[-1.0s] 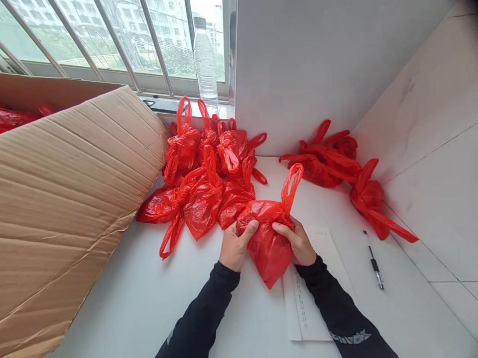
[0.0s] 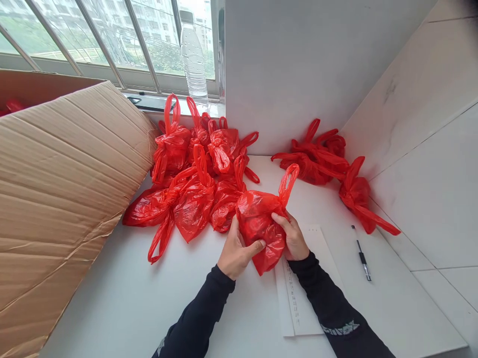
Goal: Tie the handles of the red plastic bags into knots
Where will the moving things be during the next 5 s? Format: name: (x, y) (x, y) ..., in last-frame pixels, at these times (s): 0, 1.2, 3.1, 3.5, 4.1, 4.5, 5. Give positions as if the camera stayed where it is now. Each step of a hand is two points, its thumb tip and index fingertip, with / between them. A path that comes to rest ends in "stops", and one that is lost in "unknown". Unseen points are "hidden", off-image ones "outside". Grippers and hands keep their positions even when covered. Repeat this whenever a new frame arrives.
red plastic bag: (261, 227) (259, 221) (150, 207) stops
red plastic bag: (356, 193) (356, 193) (359, 183) (264, 218) (255, 236) (256, 244) (260, 266)
left hand: (266, 238)/(250, 205) (242, 236)/(228, 212) (237, 219)/(230, 210) (248, 223)/(251, 218) (251, 236)/(246, 218) (242, 228)/(245, 216) (250, 236)/(253, 232)
right hand: (274, 213)/(269, 208) (270, 225)/(271, 207) (382, 181)/(374, 180) (292, 209)/(284, 211) (267, 223)/(264, 212) (269, 227)/(268, 211) (264, 235)/(261, 230)

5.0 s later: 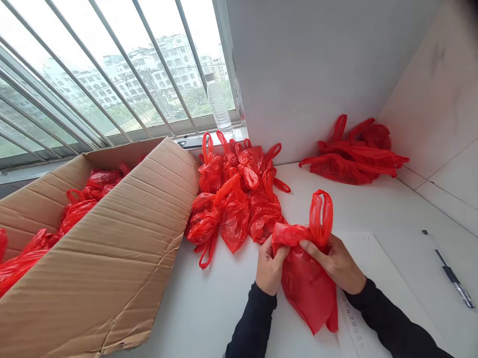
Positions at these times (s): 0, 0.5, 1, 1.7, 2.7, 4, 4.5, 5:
red plastic bag: (305, 272) (303, 266) (307, 264) (306, 255) (302, 263) (307, 243) (304, 248) (285, 230)
left hand: (288, 242)/(291, 238) (284, 237)/(287, 235) (289, 243)/(289, 234) (291, 239)/(286, 225) (281, 233)/(281, 228) (296, 244)/(287, 222) (296, 243)/(288, 226) (269, 228)/(270, 218)
right hand: (302, 241)/(299, 236) (302, 234)/(298, 238) (307, 229)/(308, 241) (307, 230)/(305, 226) (301, 240)/(293, 232) (312, 226)/(309, 212) (308, 233)/(305, 212) (301, 245)/(296, 219)

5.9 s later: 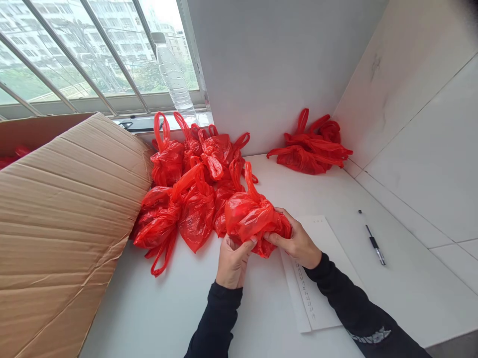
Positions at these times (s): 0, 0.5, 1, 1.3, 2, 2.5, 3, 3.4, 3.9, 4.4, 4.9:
red plastic bag: (254, 221) (249, 221) (248, 226) (256, 239) (260, 249) (261, 258) (260, 261) (268, 258) (241, 257) (194, 227) (187, 196)
left hand: (257, 237)/(248, 219) (257, 238)/(246, 217) (230, 230)/(234, 213) (250, 239)/(248, 222) (248, 232)/(249, 223) (243, 231)/(248, 225) (244, 229)/(249, 225) (261, 245)/(257, 224) (225, 246)/(236, 232) (201, 222)/(197, 215) (210, 214)/(192, 197)
right hand: (267, 234)/(266, 210) (266, 231)/(262, 217) (277, 222)/(262, 222) (272, 224)/(264, 221) (270, 228)/(267, 233) (277, 220)/(265, 223) (270, 226)/(268, 230) (269, 231)/(268, 229) (255, 261)/(249, 227) (257, 248)/(245, 231) (261, 235)/(252, 231)

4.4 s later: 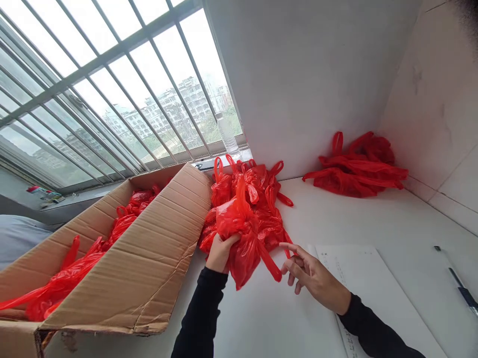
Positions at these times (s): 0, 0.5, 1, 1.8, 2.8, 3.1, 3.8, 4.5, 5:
red plastic bag: (240, 237) (236, 212) (233, 220) (236, 233) stops
red plastic bag: (344, 183) (344, 183) (344, 183) (323, 177) (295, 238) (294, 246) (301, 242) (287, 229) (296, 255)
left hand: (245, 232)/(242, 227) (253, 228)/(240, 213) (263, 224)/(250, 207) (291, 245)/(294, 230) (282, 245)/(285, 232) (287, 248)/(283, 233) (295, 245)/(290, 229) (276, 236)/(281, 225) (291, 247)/(290, 239)
right hand: (287, 260)/(280, 246) (293, 250)/(286, 246) (294, 237)/(289, 242) (327, 176)/(334, 168) (305, 232)/(305, 233) (295, 244)/(302, 227) (312, 232)/(307, 222) (291, 246)/(285, 231) (304, 230)/(299, 226)

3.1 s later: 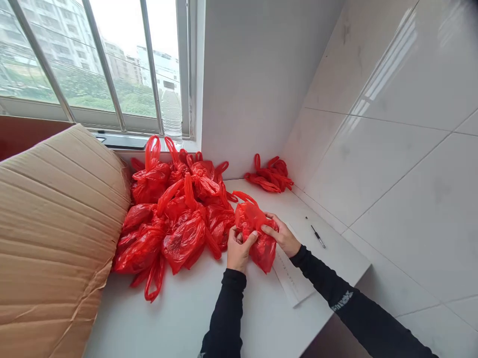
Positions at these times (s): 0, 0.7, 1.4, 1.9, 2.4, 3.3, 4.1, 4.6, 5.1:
red plastic bag: (256, 233) (275, 218) (266, 206) (268, 225) (272, 228) (270, 230) (263, 221) (263, 217) (261, 216)
left hand: (257, 232)/(245, 225) (260, 229)/(250, 220) (246, 225)/(244, 217) (256, 233)/(251, 229) (255, 232)/(251, 230) (249, 232)/(248, 235) (250, 230)/(243, 226) (248, 231)/(241, 234) (249, 230)/(237, 224)
right hand: (264, 226)/(261, 215) (270, 216)/(263, 211) (264, 227)/(257, 216) (266, 216)/(258, 216) (266, 221)/(259, 212) (267, 217)/(265, 223) (269, 214)/(258, 210) (265, 225)/(264, 226) (266, 218)/(256, 218)

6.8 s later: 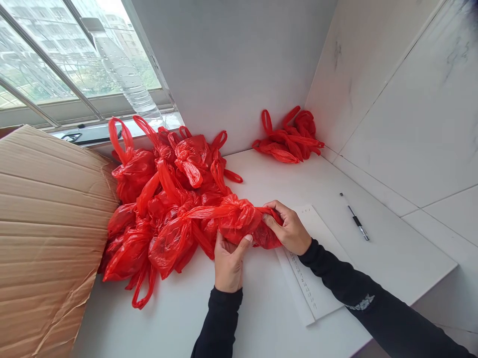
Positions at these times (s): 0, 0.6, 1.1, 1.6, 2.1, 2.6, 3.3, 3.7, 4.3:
red plastic bag: (245, 223) (245, 224) (236, 231) (226, 230) (216, 211) (209, 200) (200, 220) stops
red plastic bag: (278, 150) (278, 150) (278, 150) (278, 150) (278, 150) (278, 150) (269, 149) (265, 171) (248, 230)
left hand: (251, 235)/(234, 216) (254, 235)/(238, 216) (256, 249)/(236, 224) (230, 239)/(220, 221) (228, 219)/(205, 199) (232, 211)/(219, 195) (252, 239)/(251, 223) (249, 235)/(248, 220) (238, 230)/(233, 220)
right hand: (264, 215)/(262, 216) (263, 218)/(261, 217) (267, 215)/(260, 213) (264, 217)/(255, 212) (262, 216)/(255, 213) (260, 211)/(255, 209) (272, 158)/(277, 150) (275, 163)/(269, 164) (266, 212)/(253, 203)

